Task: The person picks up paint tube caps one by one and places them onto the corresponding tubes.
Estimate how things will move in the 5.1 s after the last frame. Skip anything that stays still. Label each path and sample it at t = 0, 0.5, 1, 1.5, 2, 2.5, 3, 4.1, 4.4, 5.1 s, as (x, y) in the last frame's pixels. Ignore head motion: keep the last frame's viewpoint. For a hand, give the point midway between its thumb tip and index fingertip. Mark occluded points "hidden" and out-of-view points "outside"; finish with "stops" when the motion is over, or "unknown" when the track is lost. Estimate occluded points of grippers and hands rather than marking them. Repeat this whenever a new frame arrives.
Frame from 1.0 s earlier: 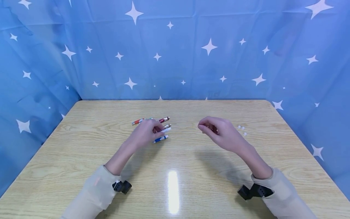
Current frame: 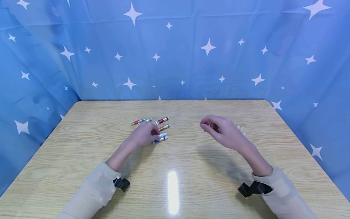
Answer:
small white tube cap: hidden hidden hidden hidden (229, 129) (229, 129) (229, 129) (227, 128) (226, 126) (219, 120)
left hand: (164, 137) (164, 137) (164, 131) (167, 126) (169, 124) (169, 125) (170, 125) stops
right hand: (206, 127) (207, 127) (209, 124) (215, 120) (223, 116) (228, 119) (232, 126) (231, 129) (230, 125) (223, 120)

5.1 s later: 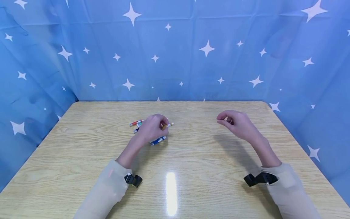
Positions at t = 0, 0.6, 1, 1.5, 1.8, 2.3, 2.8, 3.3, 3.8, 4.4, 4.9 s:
ochre paint tube: (167, 126) (172, 130) (173, 133) (175, 138) (176, 139) (178, 141) (180, 141) stops
small white tube cap: (218, 121) (204, 125) (199, 128) (192, 134) (190, 136) (189, 137) (189, 138) stops
left hand: (171, 127) (175, 131) (178, 134) (180, 139) (182, 141) (185, 142) (186, 142) stops
right hand: (222, 122) (209, 126) (205, 129) (198, 136) (197, 137) (196, 138) (196, 139) (195, 139) (196, 138) (197, 140) (197, 142)

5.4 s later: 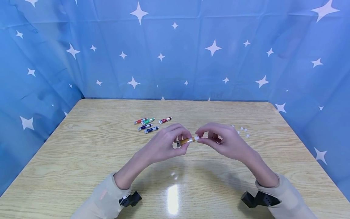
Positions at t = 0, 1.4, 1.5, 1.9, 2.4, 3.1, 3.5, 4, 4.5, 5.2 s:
ochre paint tube: (186, 141) (186, 141) (186, 141) (186, 140) (183, 138) (173, 136) (169, 137) (167, 140) (166, 141) (165, 143)
small white tube cap: (197, 137) (196, 138) (196, 138) (196, 136) (193, 135) (180, 133) (175, 134) (172, 138) (170, 139) (170, 142)
left hand: (192, 142) (193, 142) (193, 142) (193, 141) (189, 140) (178, 138) (174, 139) (170, 142) (168, 143) (165, 142)
right hand: (203, 140) (201, 140) (201, 139) (201, 138) (201, 136) (206, 131) (210, 131) (217, 131) (223, 130) (226, 129)

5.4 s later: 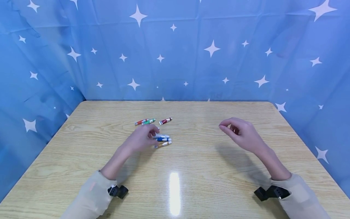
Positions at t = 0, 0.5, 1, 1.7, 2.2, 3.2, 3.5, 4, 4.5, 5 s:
navy blue paint tube: (151, 130) (151, 130) (151, 130) (153, 130) (153, 131) (154, 128) (156, 126) (162, 126) (167, 126) (173, 129)
small white tube cap: (247, 135) (247, 135) (247, 135) (247, 135) (246, 135) (242, 130) (237, 128) (229, 126) (219, 127) (210, 128)
left hand: (163, 139) (159, 131) (159, 128) (159, 130) (157, 132) (159, 130) (161, 129) (166, 129) (172, 130) (179, 132)
right hand: (226, 128) (231, 126) (238, 124) (248, 130) (250, 135) (247, 131) (243, 129) (235, 128) (227, 129) (218, 131)

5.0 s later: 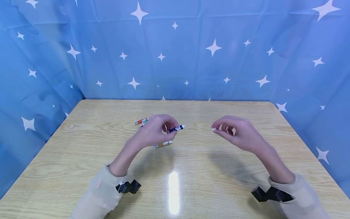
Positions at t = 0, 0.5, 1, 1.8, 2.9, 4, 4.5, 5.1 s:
navy blue paint tube: (176, 129) (182, 133) (187, 136) (189, 137) stops
small white tube cap: (214, 129) (205, 130) (200, 133) stops
left hand: (180, 132) (188, 135) (191, 138) (194, 140) stops
right hand: (219, 131) (210, 132) (206, 135) stops

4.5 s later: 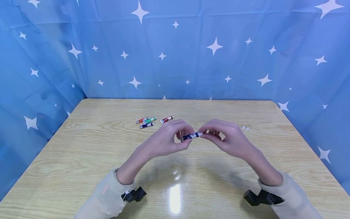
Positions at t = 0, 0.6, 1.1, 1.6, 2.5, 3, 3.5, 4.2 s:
navy blue paint tube: (190, 136) (190, 136) (191, 136) (190, 134) (182, 131) (171, 129) (163, 132) (160, 138)
small white tube cap: (201, 134) (201, 134) (201, 133) (199, 131) (191, 128) (178, 126) (170, 130) (170, 138)
left hand: (195, 139) (196, 139) (197, 139) (196, 136) (188, 133) (176, 131) (167, 134) (162, 141)
right hand: (206, 135) (206, 135) (205, 135) (205, 133) (206, 132) (209, 131) (216, 132) (222, 129)

